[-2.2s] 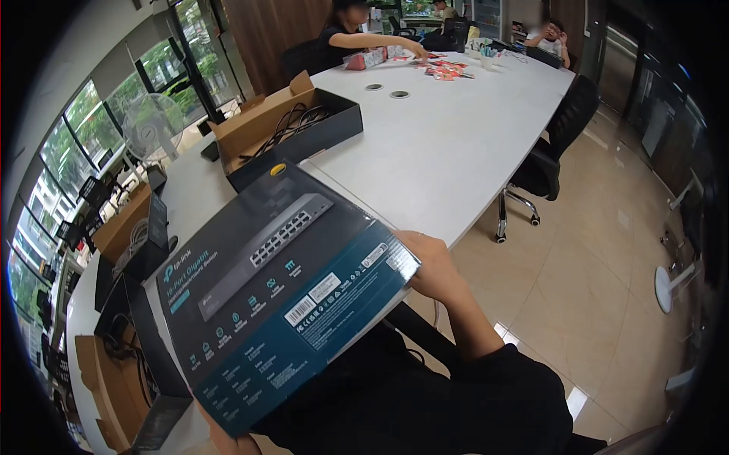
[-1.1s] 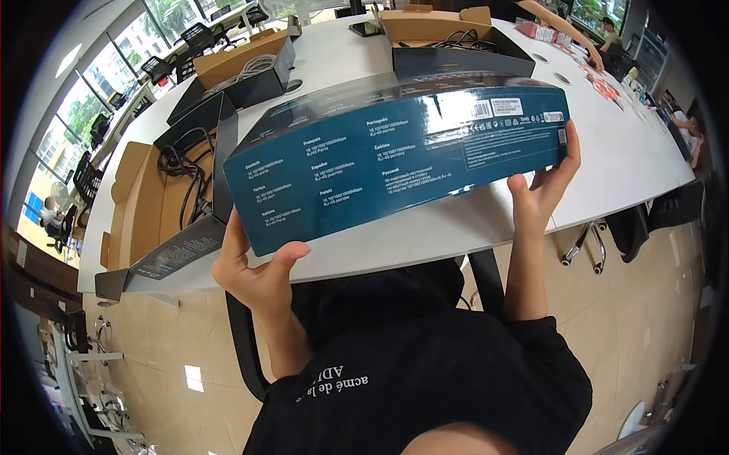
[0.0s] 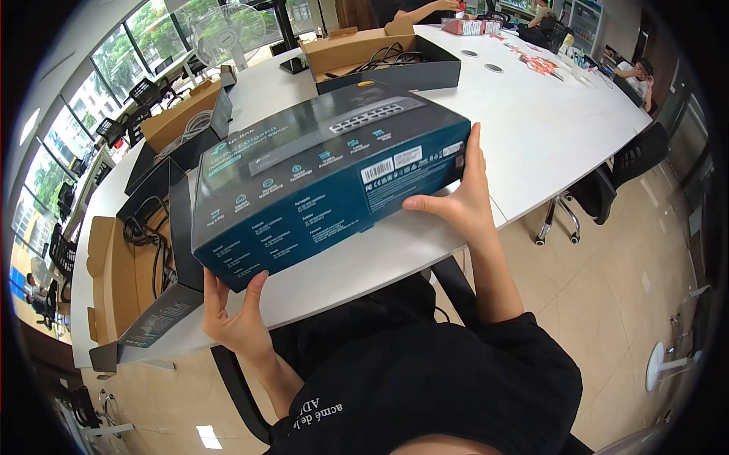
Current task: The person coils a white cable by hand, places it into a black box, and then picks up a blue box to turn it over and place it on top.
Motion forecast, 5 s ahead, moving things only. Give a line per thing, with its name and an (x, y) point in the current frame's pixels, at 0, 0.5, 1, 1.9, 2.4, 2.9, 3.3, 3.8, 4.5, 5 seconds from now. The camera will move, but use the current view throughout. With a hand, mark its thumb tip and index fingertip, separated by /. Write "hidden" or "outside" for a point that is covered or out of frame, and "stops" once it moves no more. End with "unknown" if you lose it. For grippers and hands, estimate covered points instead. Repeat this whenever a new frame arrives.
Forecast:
black and teal TP-Link switch box: (330, 180) (322, 183) (302, 190) (309, 186) (314, 183) (316, 182) (398, 171) hidden hidden hidden
TP-Link switch box with black cable inside: (146, 262) (146, 262) (146, 262) (156, 279) (127, 288) (129, 237) (254, 230) (289, 194) (299, 182) (309, 193)
left hand: (257, 272)/(212, 257) (258, 280)/(219, 275) (160, 356)/(149, 360) (120, 370)/(122, 359) (106, 390)/(104, 383) (100, 363)/(98, 352) (116, 270)/(127, 261) (122, 184)/(111, 174) (156, 152)/(157, 142) (142, 173)/(154, 156)
right hand: (405, 205)/(479, 130) (399, 206)/(456, 144) (395, 209)/(439, 148) (395, 209)/(443, 146) (397, 208)/(447, 144) (397, 213)/(444, 145) (424, 188)/(441, 119) (356, 15)/(322, 34) (380, 43)/(354, 45) (375, 55)/(349, 59)

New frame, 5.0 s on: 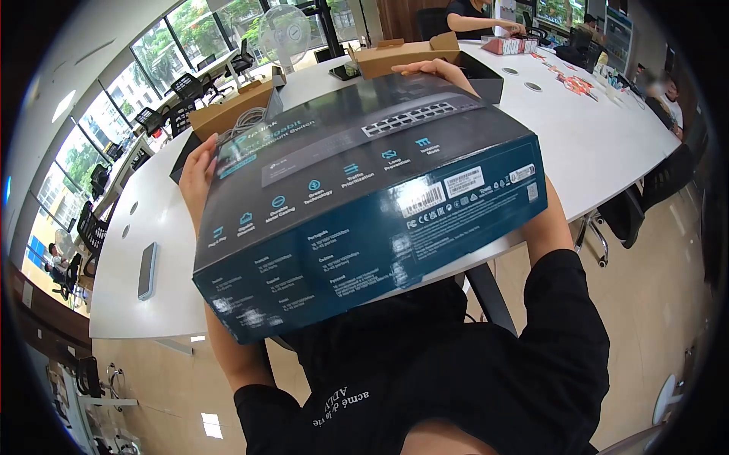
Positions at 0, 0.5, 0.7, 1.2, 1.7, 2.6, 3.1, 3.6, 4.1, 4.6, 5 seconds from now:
black and teal TP-Link switch box: (447, 178) (447, 178) (447, 178) (447, 178) (447, 178) (447, 178) (447, 178) (447, 178) (447, 178) (367, 203) (391, 185)
TP-Link switch box with black cable inside: (359, 193) (366, 203) (367, 203) (370, 206) (370, 202) (355, 186) (354, 188) (356, 184) (360, 162) (343, 136) (343, 135)
left hand: (201, 155)/(213, 141) (224, 358)/(207, 286) (236, 366)/(219, 317) (250, 362)/(237, 338) (269, 320)/(260, 308) (289, 310)/(240, 274) (289, 300)/(231, 276) (290, 284)/(238, 275) (282, 257)/(246, 241) (264, 229)/(237, 209) (303, 235)/(230, 214)
right hand: (431, 70)/(406, 72) (560, 248)/(523, 129) (548, 212)/(526, 132) (567, 188)/(531, 179) (536, 205)/(517, 155) (431, 231)/(484, 149) (433, 229)/(481, 149) (426, 216)/(521, 130) (429, 198)/(513, 135) (448, 170)/(461, 98) (450, 161)/(446, 111)

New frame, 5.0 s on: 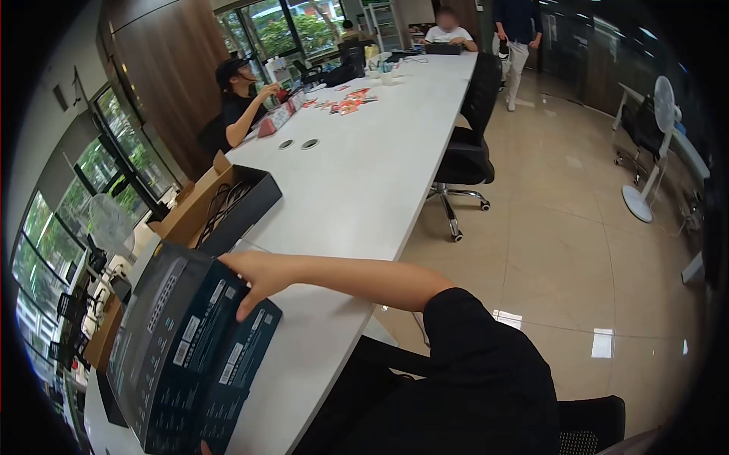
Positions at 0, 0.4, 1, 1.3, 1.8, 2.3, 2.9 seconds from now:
left hand: (204, 443)/(158, 451) (210, 441)/outside (246, 390)/(201, 369) (241, 386)/(199, 362) (246, 385)/(211, 357) (233, 391)/(192, 370) (194, 405)/(131, 429)
right hand: (246, 320)/(218, 275) (250, 324)/(220, 276) (270, 236)/(269, 199) (271, 212)/(263, 183) (290, 184)/(278, 165) (257, 198)/(254, 186) (276, 152)/(280, 134)

